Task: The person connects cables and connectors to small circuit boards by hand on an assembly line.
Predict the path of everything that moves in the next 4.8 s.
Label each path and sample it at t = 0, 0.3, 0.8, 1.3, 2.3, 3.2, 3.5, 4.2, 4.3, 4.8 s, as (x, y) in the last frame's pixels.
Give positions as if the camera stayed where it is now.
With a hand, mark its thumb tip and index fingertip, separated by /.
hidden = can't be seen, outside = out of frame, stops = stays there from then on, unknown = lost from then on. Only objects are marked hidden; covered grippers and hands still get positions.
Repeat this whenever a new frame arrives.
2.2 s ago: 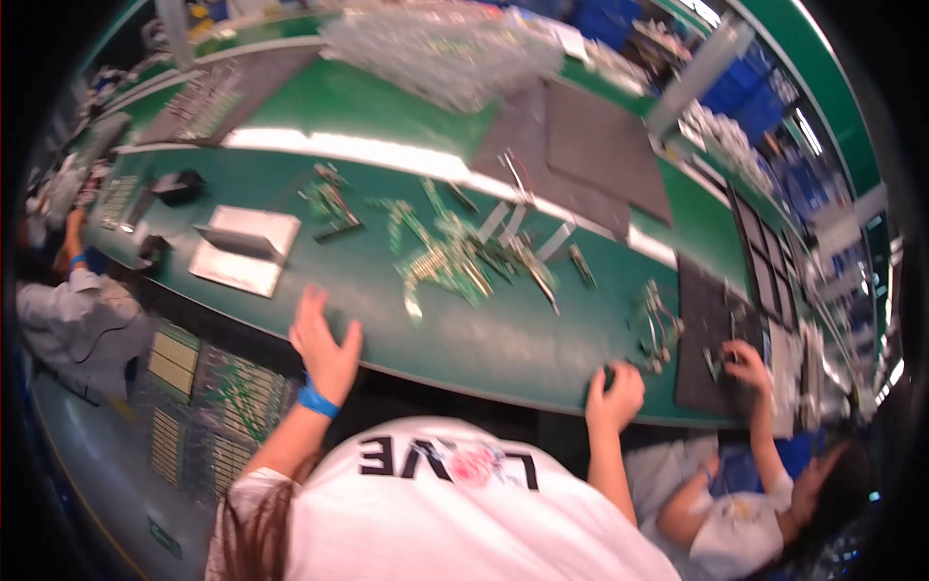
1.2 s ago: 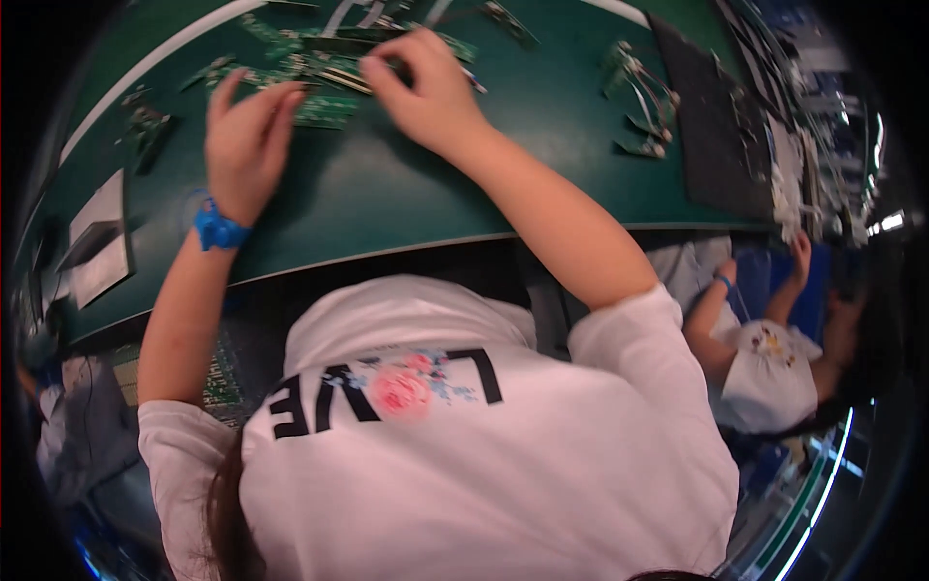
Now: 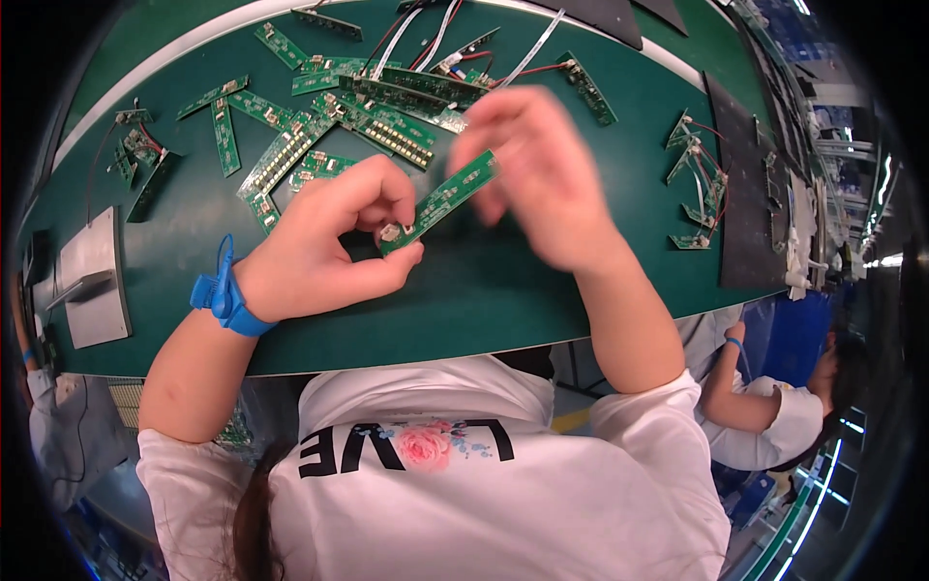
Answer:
long green LED circuit board: (440, 200) (455, 193) (417, 214) (429, 227) (424, 174) (412, 174) (411, 169) (429, 194) stops
small green board with ribbon cable and wires: hidden (513, 106) (500, 139) (480, 188) (482, 176) (467, 164) (472, 210) (489, 188) (489, 188) (497, 205)
left hand: (404, 261)/(395, 230) (421, 250)/(417, 211) (390, 188)/(416, 219) (413, 221)/(414, 234) (380, 182)/(404, 174) (354, 164)/(370, 133) (354, 174)/(368, 141) (389, 203)/(399, 173) stops
right hand: (500, 141)/(477, 124) (528, 44)/(526, 56) (462, 172)/(424, 141) (439, 212)/(444, 195) (472, 183)/(476, 180) (463, 210)/(468, 202) (470, 197)/(477, 197) (457, 206)/(461, 199) (451, 200)/(455, 193) (457, 208)/(460, 198)

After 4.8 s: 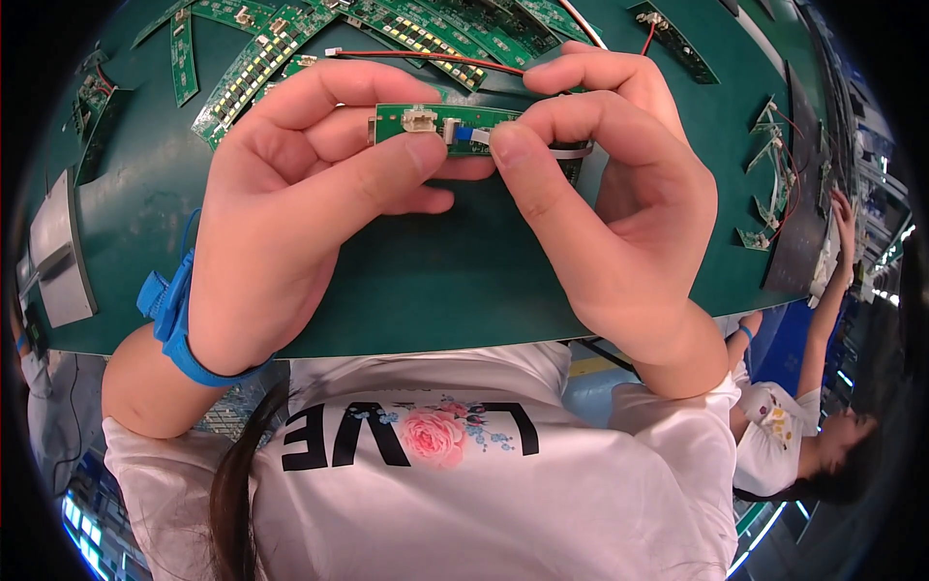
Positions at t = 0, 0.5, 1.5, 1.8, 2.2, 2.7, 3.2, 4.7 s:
long green LED circuit board: (476, 126) (454, 126) (373, 50) (412, 81) (429, 95) (449, 98) (748, 89) (750, 88)
small green board with ribbon cable and wires: (573, 163) (555, 169) (487, 202) (520, 227) (657, 203) (722, 197) (750, 195) hidden
long green LED circuit board: hidden hidden hidden hidden (375, 43) (375, 43) (414, 58) (460, 164)
left hand: (408, 148)/(432, 95) (413, 155)/(449, 92) (364, 83)/outside (386, 135)/outside (388, 147)/(426, 36) (424, 188)/(469, 52) (397, 95)/(422, 39) (405, 222)/(401, 201)
right hand: (510, 156)/(518, 143) (491, 158)/(495, 140) (463, 141)/(430, 65) (447, 116)/(451, 87) (474, 127)/(474, 91) (498, 139)/(494, 131) (767, 94)/(801, 92) (622, 78)/(611, 58)

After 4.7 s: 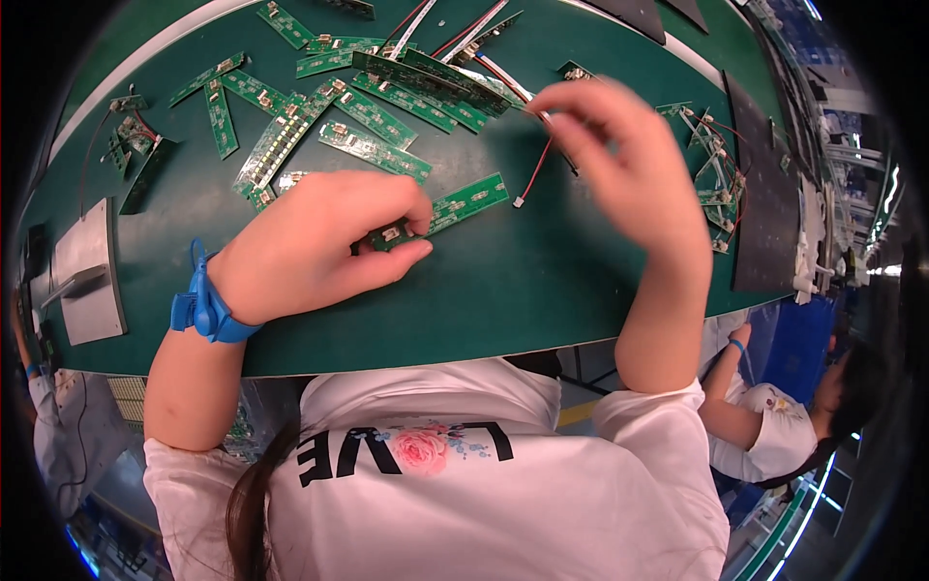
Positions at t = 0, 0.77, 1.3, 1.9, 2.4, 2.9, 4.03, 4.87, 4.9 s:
long green LED circuit board: (440, 212) (428, 235) (403, 382) (398, 352) (434, 275) (427, 196) (394, 201) (414, 176) (416, 168)
green board with red wire: (579, 74) (541, 144) (179, 189) (129, 214) stops
small green board with ribbon cable and wires: hidden hidden hidden hidden (542, 11) (481, 155) (498, 179) (499, 217) (510, 212)
left hand: (404, 257)/(401, 240) (421, 259)/(425, 244) (410, 382)/(413, 367) (390, 357)/(396, 342) (415, 279)/(424, 273) (426, 210)/(425, 214) (413, 179)/(422, 184) (404, 180)/(415, 177) (401, 179)/(415, 170)
right hand: (550, 133)/(543, 119) (633, 69)/(609, 68) (152, 115)/(164, 132) (203, 115)/(216, 76) (563, 47)/(578, 31) (529, 196)/(499, 167) (451, 222)/(472, 94) (458, 164)/(462, 160) (467, 154)/(471, 152)

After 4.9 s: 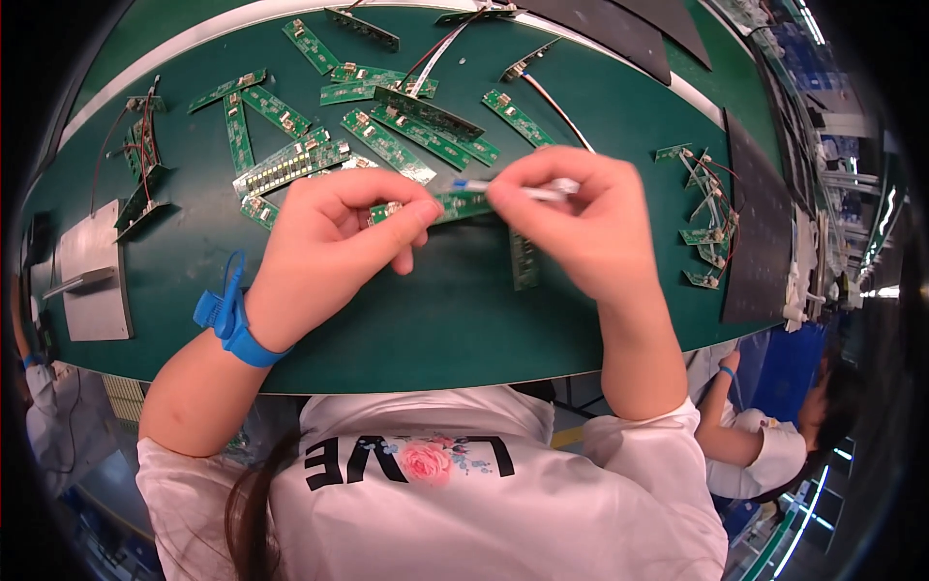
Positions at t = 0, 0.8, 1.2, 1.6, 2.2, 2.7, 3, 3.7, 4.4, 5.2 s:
long green LED circuit board: (438, 208) (460, 184) (458, 187) (459, 191) (454, 198) (445, 200) (431, 194) (398, 176) (439, 194) (684, 171)
small green board with ribbon cable and wires: (523, 254) (527, 231) (526, 226) (525, 221) (523, 229) (521, 240) (513, 235) (462, 255) (629, 247) (702, 247)
long green LED circuit board: hidden hidden hidden hidden hidden hidden hidden hidden (380, 179) (399, 187)
left hand: (424, 217)/(436, 209) (415, 203)/(437, 165) (420, 206)/(440, 165) (421, 210)/(437, 170) (419, 219)/(437, 172) (425, 223)/(447, 178) (414, 213)/(431, 174) (401, 198)/(416, 134) (408, 229)/(439, 162) (377, 188)/(379, 165)
right hand: (487, 198)/(489, 195) (474, 208)/(481, 204) (481, 202)/(487, 197) (476, 209)/(483, 196) (467, 213)/(474, 205) (464, 228)/(469, 217) (463, 210)/(466, 198) (468, 208)/(455, 189) (469, 215)/(467, 199) (705, 171)/(705, 172)

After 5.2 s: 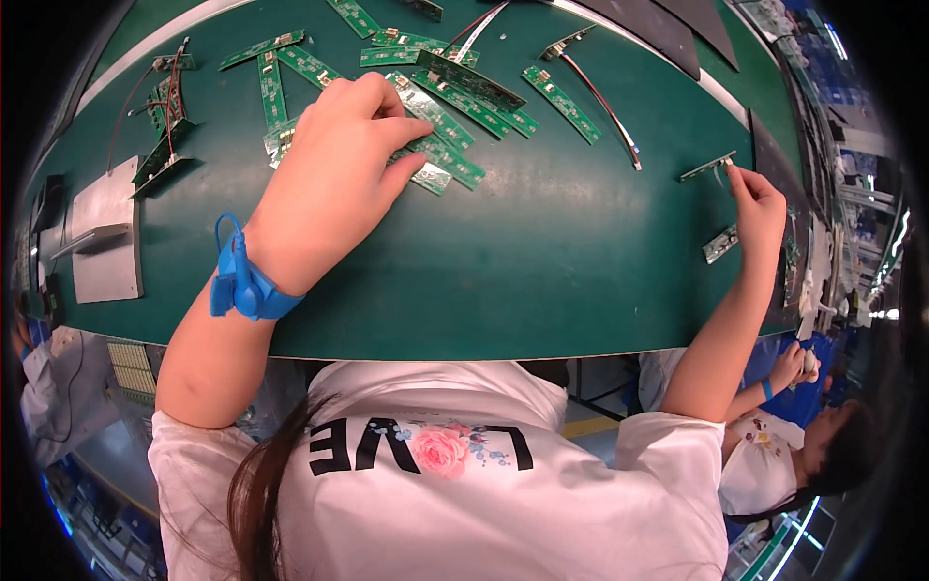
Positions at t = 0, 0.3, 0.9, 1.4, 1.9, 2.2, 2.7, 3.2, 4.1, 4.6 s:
long green LED circuit board: (440, 153) (443, 114) (510, 204) (501, 203) (474, 224) (512, 240) (486, 221) (508, 221) (511, 145) (506, 163)
small green board with ribbon cable and wires: (568, 41) (568, 41) (568, 41) (569, 41) (588, 117) (587, 117) (581, 129) (482, 81) (568, 161) (564, 176)
left hand: (416, 153)/(419, 131) (410, 118)/(410, 107) (463, 238)/(464, 213) (465, 233)/(462, 204) (477, 264)/(471, 246) (508, 244)/(485, 259) (486, 226)/(478, 241) (502, 230)/(490, 250) (472, 201)/(505, 130) (451, 173)/(473, 144)
right hand: (729, 168)/(729, 169) (624, 142)/(645, 115) (512, 175)/(500, 177) (608, 113)/(618, 118) (620, 123)/(602, 142) (598, 130)/(569, 154) (597, 145)/(579, 174) (633, 151)/(556, 107) (550, 192)/(554, 187) (531, 189)/(529, 187)

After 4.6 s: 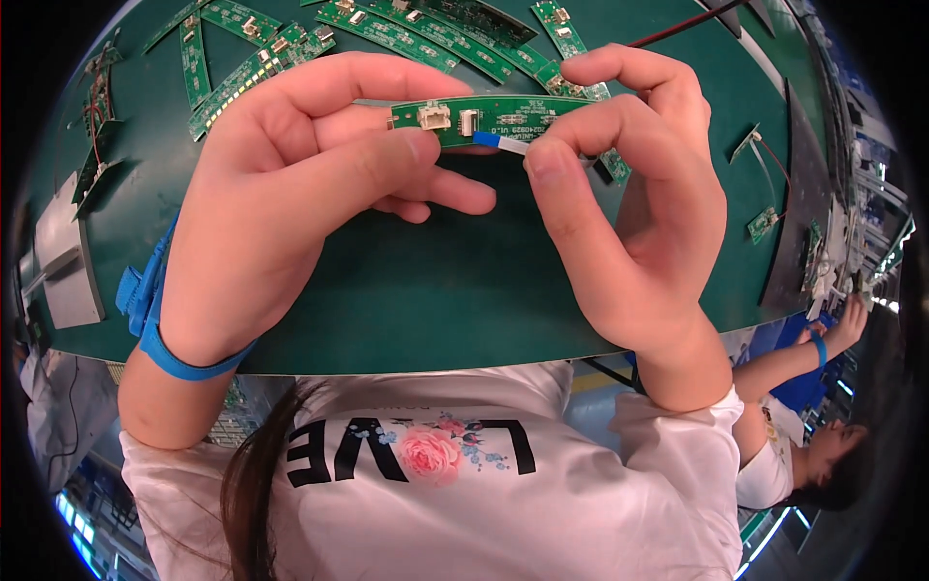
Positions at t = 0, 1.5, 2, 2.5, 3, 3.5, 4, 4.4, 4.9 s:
long green LED circuit board: (501, 119) (494, 134) (494, 137) (490, 143) (455, 130) (381, 59) (429, 112) (467, 119) (480, 140)
small green board with ribbon cable and wires: (602, 148) (606, 177) (607, 182) (588, 158) (571, 139) (565, 208) (587, 244) (588, 252) (563, 250)
left hand: (409, 139)/(449, 89) (411, 163)/(466, 104) (412, 158)/(473, 102) (432, 172)/(476, 110) (426, 155)/(455, 103) (369, 73)/(379, 17) (418, 155)/(458, 40) (414, 162)/(484, 68) (438, 186)/(495, 71)

